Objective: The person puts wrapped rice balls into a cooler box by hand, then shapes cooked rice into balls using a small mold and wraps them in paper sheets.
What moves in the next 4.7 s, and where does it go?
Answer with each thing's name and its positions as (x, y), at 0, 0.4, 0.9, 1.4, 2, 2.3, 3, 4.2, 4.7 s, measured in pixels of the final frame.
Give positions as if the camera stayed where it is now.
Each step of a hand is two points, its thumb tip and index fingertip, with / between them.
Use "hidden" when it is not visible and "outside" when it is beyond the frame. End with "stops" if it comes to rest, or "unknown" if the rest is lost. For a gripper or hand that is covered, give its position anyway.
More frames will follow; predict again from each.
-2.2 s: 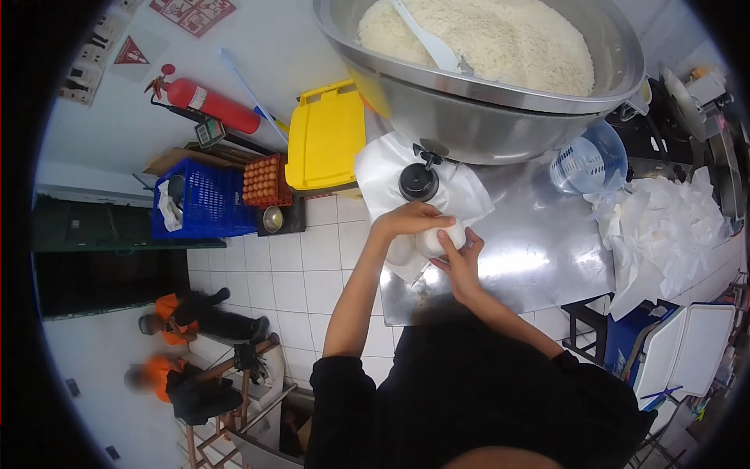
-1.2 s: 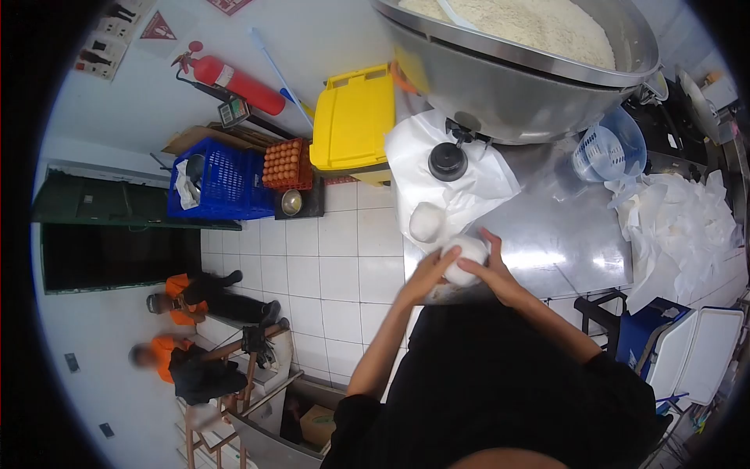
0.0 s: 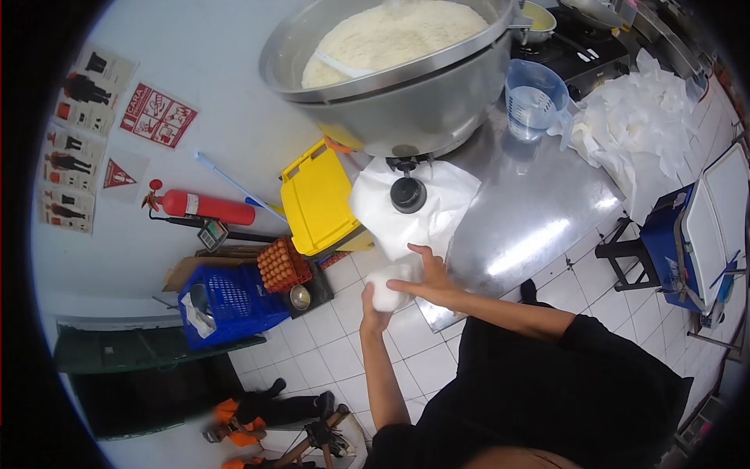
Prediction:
wrapped rice ball: (386, 290) (499, 288) (698, 261) (708, 245) (693, 252) (695, 238) (683, 227) stops
wrapped rice ball: hidden (518, 275) (701, 265) (710, 244) (693, 258) (690, 248) hidden hidden hidden
wrapped rice ball: (409, 269) (535, 260) (696, 266) (707, 248) (692, 265) (682, 256) (675, 255) (696, 260) (690, 259)
left hand: (363, 283)/(385, 269) (470, 283)/(495, 252) (711, 243)/(705, 247) (718, 230)/(713, 236) (698, 239)/(693, 250) (697, 227)/(691, 236) (686, 216)/(677, 217) (702, 263)/(701, 256) (698, 260)/(695, 253)
right hand: (391, 284)/(415, 245) (546, 250)/(540, 249) (702, 260)/(695, 262) (712, 249)/(709, 249) (697, 265)/(696, 265) (690, 250)/(687, 252) (679, 250)/(680, 255) (722, 282)/(726, 283) (718, 290)/(723, 291)

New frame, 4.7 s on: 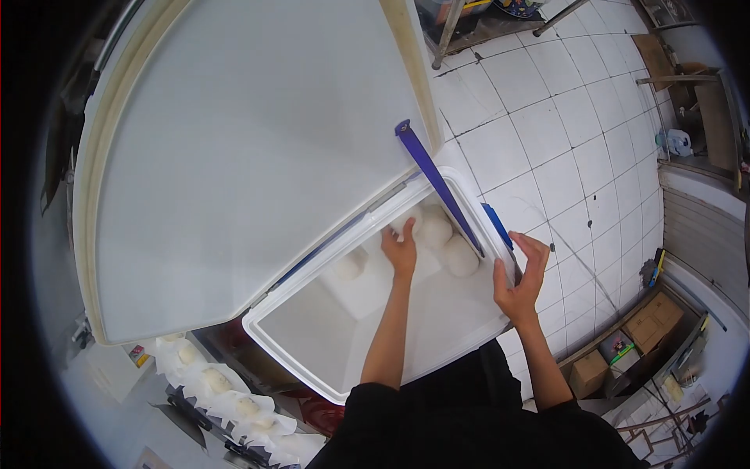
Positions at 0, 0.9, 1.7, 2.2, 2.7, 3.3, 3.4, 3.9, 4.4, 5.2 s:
wrapped rice ball: hidden hidden hidden hidden (391, 260) (391, 260) (392, 260) (397, 263) (398, 248) (420, 211)
wrapped rice ball: (404, 225) (400, 226) (390, 261) (392, 253) (419, 216) hidden hidden hidden hidden hidden
left hand: (409, 218)/(392, 213) (406, 215)/(392, 206) (384, 259)/(390, 250) (392, 250)/(391, 238) (424, 202)/(411, 195) (410, 200)/(398, 197) (408, 207)/(400, 205) (410, 262)/(385, 258) (412, 251)/(391, 246) (418, 207)/(399, 207)
right hand: (500, 260)/(517, 235) (423, 250)/(408, 219) (383, 278)/(387, 245) (398, 270)/(410, 232) (507, 270)/(527, 247) (504, 272)/(524, 245) (505, 272)/(525, 247) (421, 238)/(408, 224) (432, 239)/(420, 216) (522, 265)/(539, 240)

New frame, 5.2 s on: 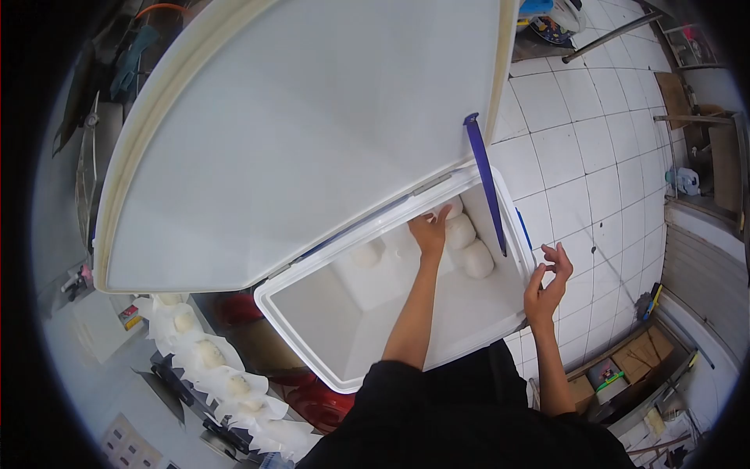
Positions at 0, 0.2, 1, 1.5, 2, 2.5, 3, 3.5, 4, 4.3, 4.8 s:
wrapped rice ball: (367, 252) (367, 252) (400, 245) (445, 215) (465, 230) stops
wrapped rice ball: (446, 209) (447, 207) (447, 207) (447, 207) (447, 207) (447, 207) (448, 207) (450, 207) (446, 205) (447, 204) (437, 225)
left hand: (446, 204)/(426, 203) (383, 236)/(366, 240) (404, 235)/(392, 224) (459, 205)/(423, 204) (479, 236)/(458, 219) (475, 237)/(441, 225) (460, 214)/(427, 205) (448, 195)/(432, 202) (447, 203)/(423, 201) (443, 204)/(426, 199) (418, 254)/(420, 241)
right hand: (542, 267)/(560, 244) (543, 266)/(560, 242) (544, 267)/(554, 239) (543, 267)/(553, 241) (543, 267)/(552, 241) (544, 265)/(553, 240) (541, 267)/(550, 241) (539, 269)/(540, 245) stops

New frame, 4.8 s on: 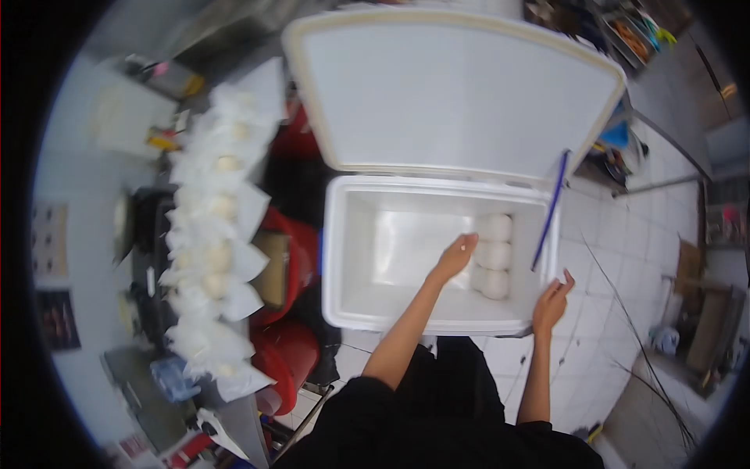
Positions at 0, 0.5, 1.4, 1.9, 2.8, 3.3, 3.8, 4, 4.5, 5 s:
small black rice mold: hidden (208, 429) (208, 429) (208, 429) (228, 440) (226, 446) (209, 429) (209, 414) (207, 406) (204, 407)
white paper sheet: hidden (219, 430) (219, 430) (219, 430) (232, 439) (232, 444) (227, 446) stops
left hand: (474, 238)/(472, 237) (372, 446)/(378, 444) outside outside (243, 453)/(236, 452) (255, 460)/(243, 457) (244, 453)/(237, 450) (245, 449)/(239, 447) (243, 453)/(240, 452) (233, 455)/(235, 454)
right hand: (556, 282)/(563, 274) (351, 336)/(349, 311) outside (220, 446)/(206, 442) (234, 448)/(221, 446) (232, 452)/(216, 450) (202, 436)/(198, 422) (196, 417)/(202, 406) (202, 411)/(202, 397) (234, 454)/(219, 450)

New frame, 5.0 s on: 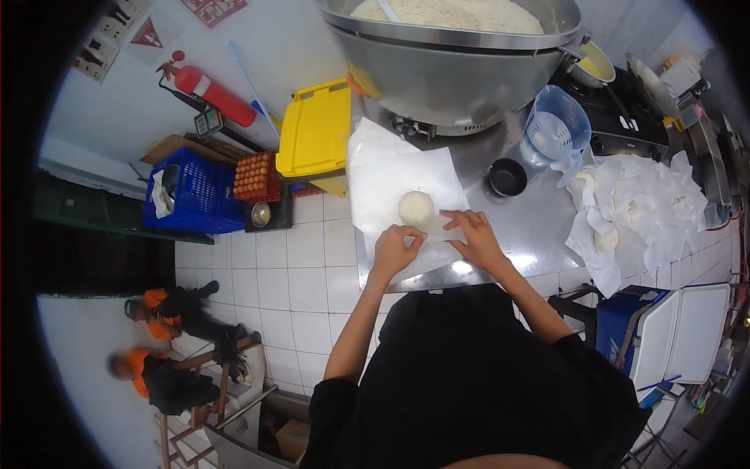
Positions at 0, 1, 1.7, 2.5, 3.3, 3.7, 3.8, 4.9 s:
white paper sheet: (416, 212) (416, 213) (420, 203) (420, 198) (418, 202) (427, 196) (426, 198) (420, 208)
left hand: (422, 237)/(418, 237) (377, 225)/(379, 234) (377, 197)/(370, 209) (431, 232)/(430, 203) (430, 232)/(431, 207) (418, 173)/(416, 162) (423, 176)/(416, 173) (401, 213)/(405, 204)
right hand: (447, 247)/(442, 214) (455, 210)/(453, 211) (463, 209)/(458, 215) (461, 230)/(463, 224) (444, 187)/(459, 161) (450, 191)/(453, 161) (460, 194)/(460, 166) (453, 212)/(440, 197)

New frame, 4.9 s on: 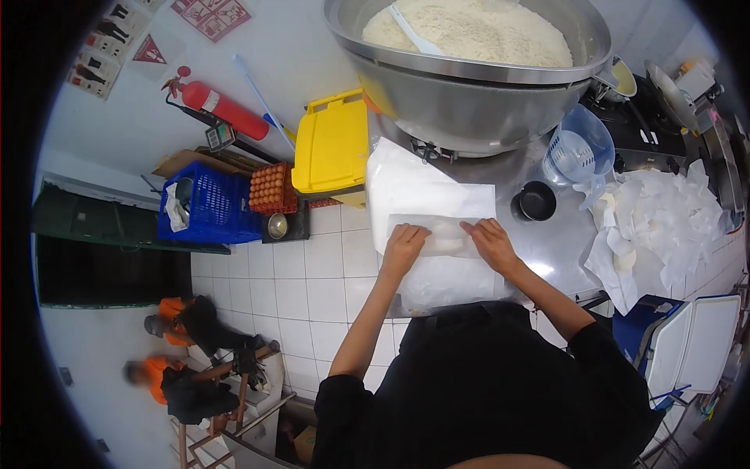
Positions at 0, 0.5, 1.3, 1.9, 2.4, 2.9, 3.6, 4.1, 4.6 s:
white paper sheet: (443, 236) (445, 238) (449, 235) (450, 235) (449, 244) (458, 270) (493, 244) (432, 195) (407, 180)
molded rice ball: (446, 239) (447, 238) (449, 235) (449, 235) (449, 244) (458, 269) (492, 244) (431, 195) (407, 180)
left hand: (424, 241)/(428, 233) (423, 248)/(425, 244) (425, 241)/(429, 227) (426, 237)/(428, 234) (431, 239)/(433, 236) (472, 270)/(454, 257) (471, 225)/(485, 228) (441, 180)/(421, 192) (395, 166)/(380, 174)
right hand: (477, 239)/(464, 224) (478, 240)/(469, 230) (476, 238)/(476, 220) (469, 232)/(466, 215) (463, 245)/(447, 230) (473, 266)/(461, 252) (486, 246)/(510, 223) (594, 270)/(604, 244) (573, 264)/(579, 243)

